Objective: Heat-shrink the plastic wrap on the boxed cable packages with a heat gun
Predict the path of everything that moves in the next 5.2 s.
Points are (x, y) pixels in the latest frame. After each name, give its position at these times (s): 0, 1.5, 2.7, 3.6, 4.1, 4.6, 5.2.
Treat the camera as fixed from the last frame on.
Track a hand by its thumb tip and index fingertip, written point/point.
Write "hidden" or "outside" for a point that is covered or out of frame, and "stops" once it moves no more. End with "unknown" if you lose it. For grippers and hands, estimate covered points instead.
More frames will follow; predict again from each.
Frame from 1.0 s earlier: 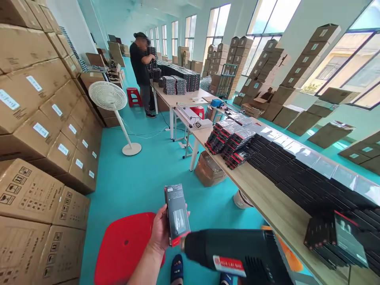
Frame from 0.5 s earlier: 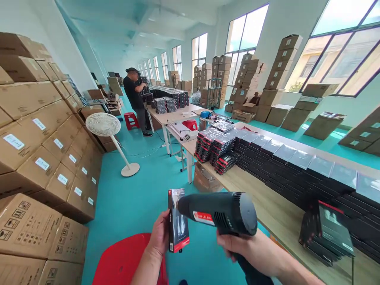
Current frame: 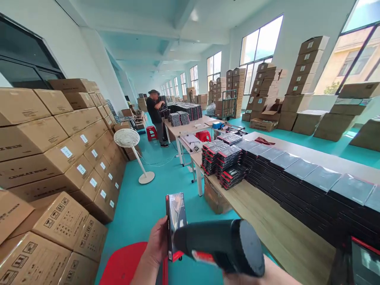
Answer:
black heat gun: hidden (201, 272) (185, 282) (215, 245) (231, 241) (217, 261) (213, 235)
black boxed cable package in plastic wrap: (176, 223) (162, 239) (141, 236) (144, 240) (144, 237) (144, 237) (161, 240)
left hand: (172, 216)/(178, 215) (159, 225)/(166, 227) (134, 226)/(146, 220) (132, 238)/(141, 226) (138, 239)/(142, 224) (138, 237)/(141, 230) (155, 248)/(155, 239)

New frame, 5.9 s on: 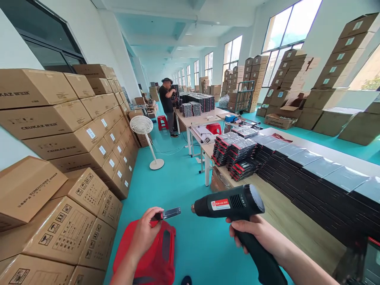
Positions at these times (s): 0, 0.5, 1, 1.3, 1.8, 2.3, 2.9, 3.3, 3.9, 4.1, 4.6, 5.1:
black heat gun: (230, 204) (235, 207) (207, 216) (202, 210) (210, 214) (217, 209) (208, 205) (212, 244) (213, 229) (202, 204) (195, 204) (202, 221)
black boxed cable package in plastic wrap: (167, 215) (168, 215) (160, 218) (157, 217) (160, 216) (168, 216) (168, 221) (165, 227) (160, 234) (170, 234) (170, 239) (164, 230)
left hand: (162, 223)/(162, 213) (159, 221)/(165, 213) (163, 221)/(168, 213) (160, 220)/(163, 213) (160, 219)/(162, 213) (165, 217)/(167, 212) (161, 216)/(164, 212) (159, 219)/(160, 217) (155, 214)/(168, 213) (168, 214)/(176, 214) (168, 211)/(178, 212) (160, 212)/(169, 210)
right hand: (231, 222)/(228, 224) (239, 225)/(233, 227) (218, 242)/(213, 238) (211, 237)/(207, 234) (214, 235)/(213, 235) (212, 232)/(213, 232) (208, 232)/(210, 234) (217, 270)/(220, 275) (214, 250)/(215, 253) (202, 221)/(201, 224) (198, 220)/(195, 219) (207, 244)/(206, 240)

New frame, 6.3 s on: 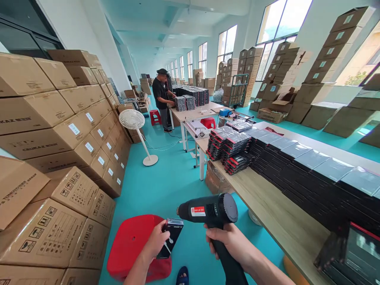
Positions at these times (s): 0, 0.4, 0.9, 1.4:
black heat gun: (208, 211) (202, 218) (212, 212) (198, 232)
black boxed cable package in plastic wrap: (170, 238) (167, 226) (168, 228) (162, 234)
left hand: (169, 235)/(170, 224) (167, 233)/(168, 224) (165, 231)/(165, 220) (158, 223)/(159, 222)
right hand: (205, 235)/(203, 234) (205, 236)/(205, 235) (209, 228)/(209, 229) (207, 261)/(209, 260)

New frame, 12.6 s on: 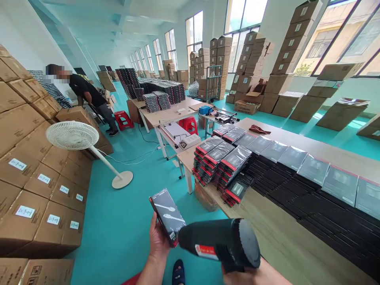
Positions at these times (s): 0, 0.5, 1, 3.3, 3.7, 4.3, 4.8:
black heat gun: (220, 242) (231, 227) (241, 214) (213, 239) (211, 225) (204, 233) (198, 239)
black boxed cable package in plastic wrap: (167, 216) (166, 218) (179, 230) (170, 231) (168, 227) (153, 219) (153, 220)
left hand: (159, 211)/(169, 204) (155, 212)/(166, 200) (173, 216)/(182, 215) (165, 220)/(172, 216) (161, 217)/(172, 210) (146, 216)/(153, 208) (149, 218)/(153, 210)

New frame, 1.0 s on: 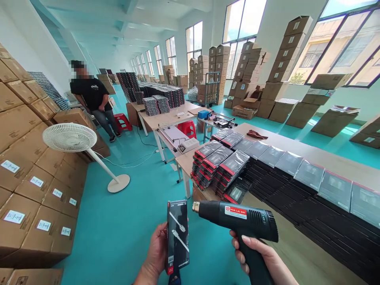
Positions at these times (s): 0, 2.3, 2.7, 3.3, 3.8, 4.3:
black heat gun: (240, 219) (213, 245) (210, 230) (203, 239) (198, 245) (212, 225)
black boxed cable package in plastic wrap: (178, 236) (168, 237) (166, 232) (151, 225) (151, 226) (154, 228)
left hand: (172, 222)/(181, 220) (163, 225)/(170, 221) (159, 223)/(171, 215) (144, 221)/(152, 213) (147, 223)/(151, 215) (146, 224)/(149, 219)
right hand: (240, 234)/(232, 234) (234, 281)/(233, 276) (224, 271)/(226, 273) (210, 279)/(212, 278) (207, 283)/(208, 284) (209, 259)/(209, 255)

